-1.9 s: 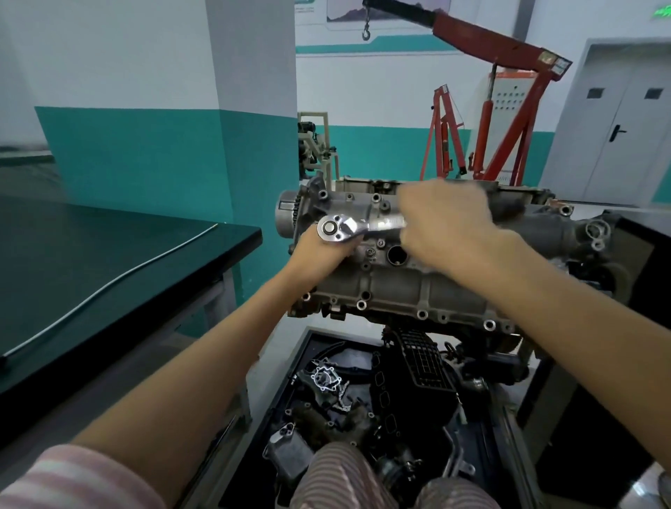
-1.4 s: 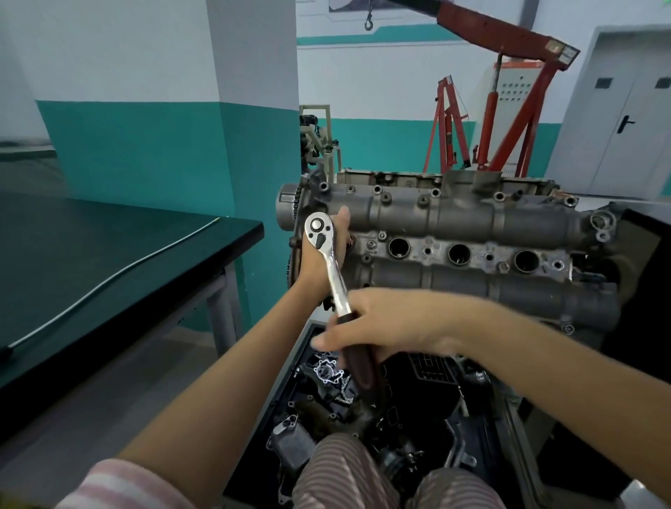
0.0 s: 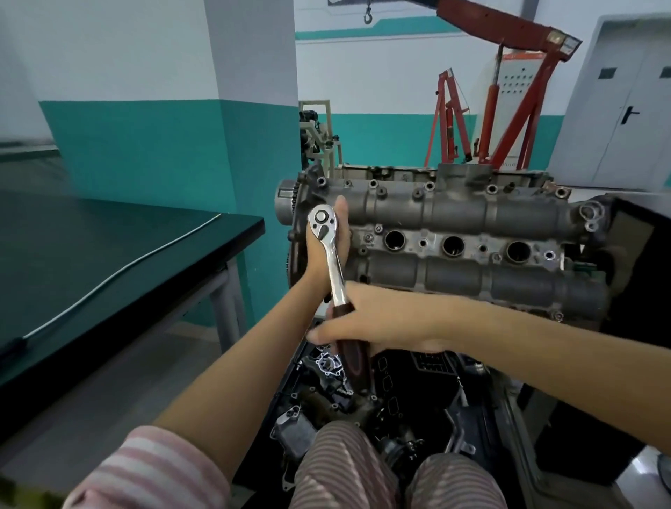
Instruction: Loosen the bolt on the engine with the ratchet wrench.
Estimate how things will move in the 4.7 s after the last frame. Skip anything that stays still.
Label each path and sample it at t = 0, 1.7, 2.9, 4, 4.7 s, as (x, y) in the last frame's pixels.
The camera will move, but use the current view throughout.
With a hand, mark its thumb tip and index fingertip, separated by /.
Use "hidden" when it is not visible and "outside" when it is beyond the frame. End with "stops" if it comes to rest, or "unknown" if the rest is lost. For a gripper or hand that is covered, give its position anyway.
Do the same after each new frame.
chrome ratchet wrench with black and red handle: (342, 301) (368, 276) (389, 262) (400, 219) (341, 300)
left hand: (339, 197)/(338, 219) (332, 202)/(334, 220) (354, 224)/(353, 228) (350, 223)/(349, 225) (350, 216)/(338, 231)
right hand: (312, 339)/(331, 334) (341, 289)/(351, 288) (344, 259)/(355, 269) (374, 218)/(392, 220) (304, 291)/(318, 290)

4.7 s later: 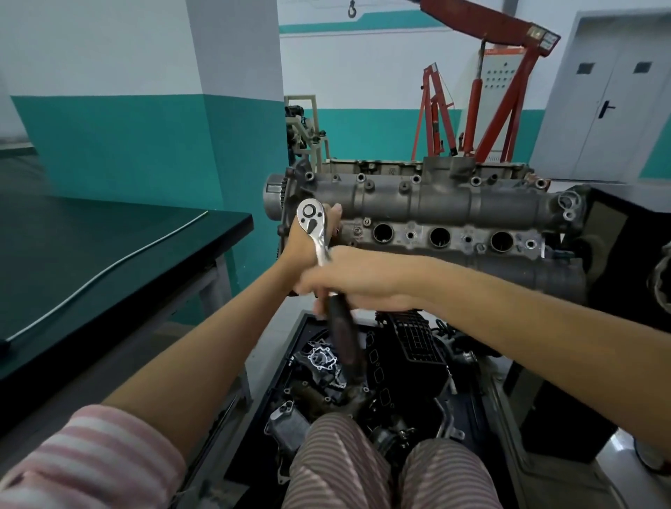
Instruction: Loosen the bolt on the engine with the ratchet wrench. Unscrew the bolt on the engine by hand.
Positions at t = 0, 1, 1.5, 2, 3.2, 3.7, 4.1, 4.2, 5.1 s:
chrome ratchet wrench with black and red handle: (332, 292) (331, 292) (321, 290) (330, 290) (331, 289) (334, 289) (339, 281) (356, 242) (383, 165)
left hand: (339, 209)/(327, 225) (329, 223)/(324, 222) (334, 202)/(334, 227) (325, 225)/(331, 223) unknown
right hand: (295, 283)/(309, 282) (294, 275)/(305, 276) (288, 278)/(301, 293) (292, 281)/(304, 276) (296, 208)/(300, 239) (305, 199)/(306, 227) (297, 183)/(298, 214) (303, 157)/(310, 188) (341, 173)/(339, 169)

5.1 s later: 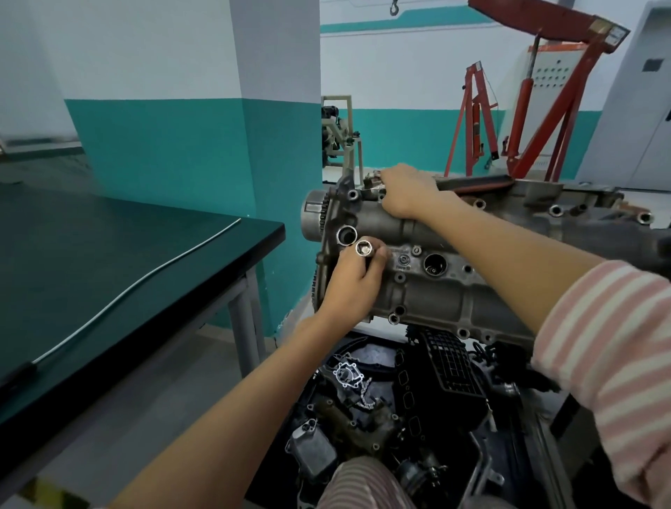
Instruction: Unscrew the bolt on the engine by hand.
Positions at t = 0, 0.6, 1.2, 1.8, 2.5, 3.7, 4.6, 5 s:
chrome socket extension bar: (364, 250) (359, 241) (353, 239) (357, 243) (356, 239) (358, 240) (366, 244) (363, 242)
left hand: (381, 249)/(384, 262) (378, 239)/(372, 226) (374, 248)/(373, 235) (376, 249)/(370, 242) (370, 241)/(365, 239) (377, 246)/(371, 235) (384, 244)/(355, 248) (380, 245)/(354, 245)
right hand: (388, 191)/(386, 186) (371, 254)/(363, 235) (365, 248)/(368, 243) (366, 256)/(367, 253) (367, 259)/(356, 247) (367, 257)/(367, 252) (369, 254)/(376, 253) (367, 258)/(365, 244)

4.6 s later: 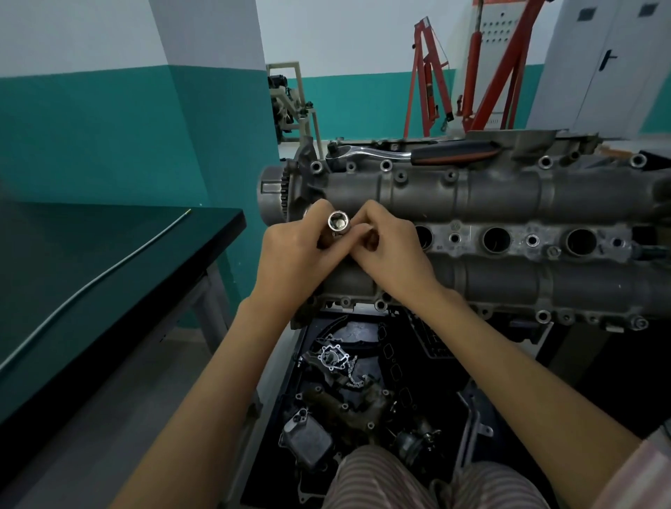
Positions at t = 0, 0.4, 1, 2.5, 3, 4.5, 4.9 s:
chrome socket extension bar: (340, 225) (336, 222) (336, 225) (328, 216) (328, 217) (332, 224) (332, 225)
left hand: (362, 222)/(327, 230) (357, 224)/(326, 227) (356, 221)/(322, 232) (339, 214)/(331, 216) (339, 215)/(331, 215) (353, 220)/(335, 222) (354, 220)/(325, 230)
right hand: (344, 235)/(352, 233) (343, 240)/(338, 224) (338, 243)/(335, 223) (344, 235)/(336, 215) (344, 231)/(330, 214) (345, 233)/(342, 228) (340, 236)/(347, 230)

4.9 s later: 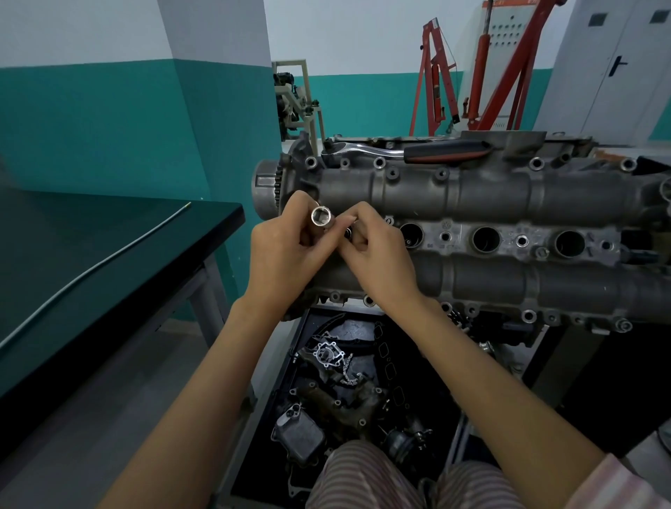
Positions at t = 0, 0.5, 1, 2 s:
left hand: (344, 215)/(315, 224) (346, 214)/(312, 227) (340, 213)/(311, 223) (337, 215)/(330, 215)
right hand: (331, 231)/(338, 226) (329, 231)/(340, 223) (336, 234)/(326, 214) (336, 230)/(326, 221)

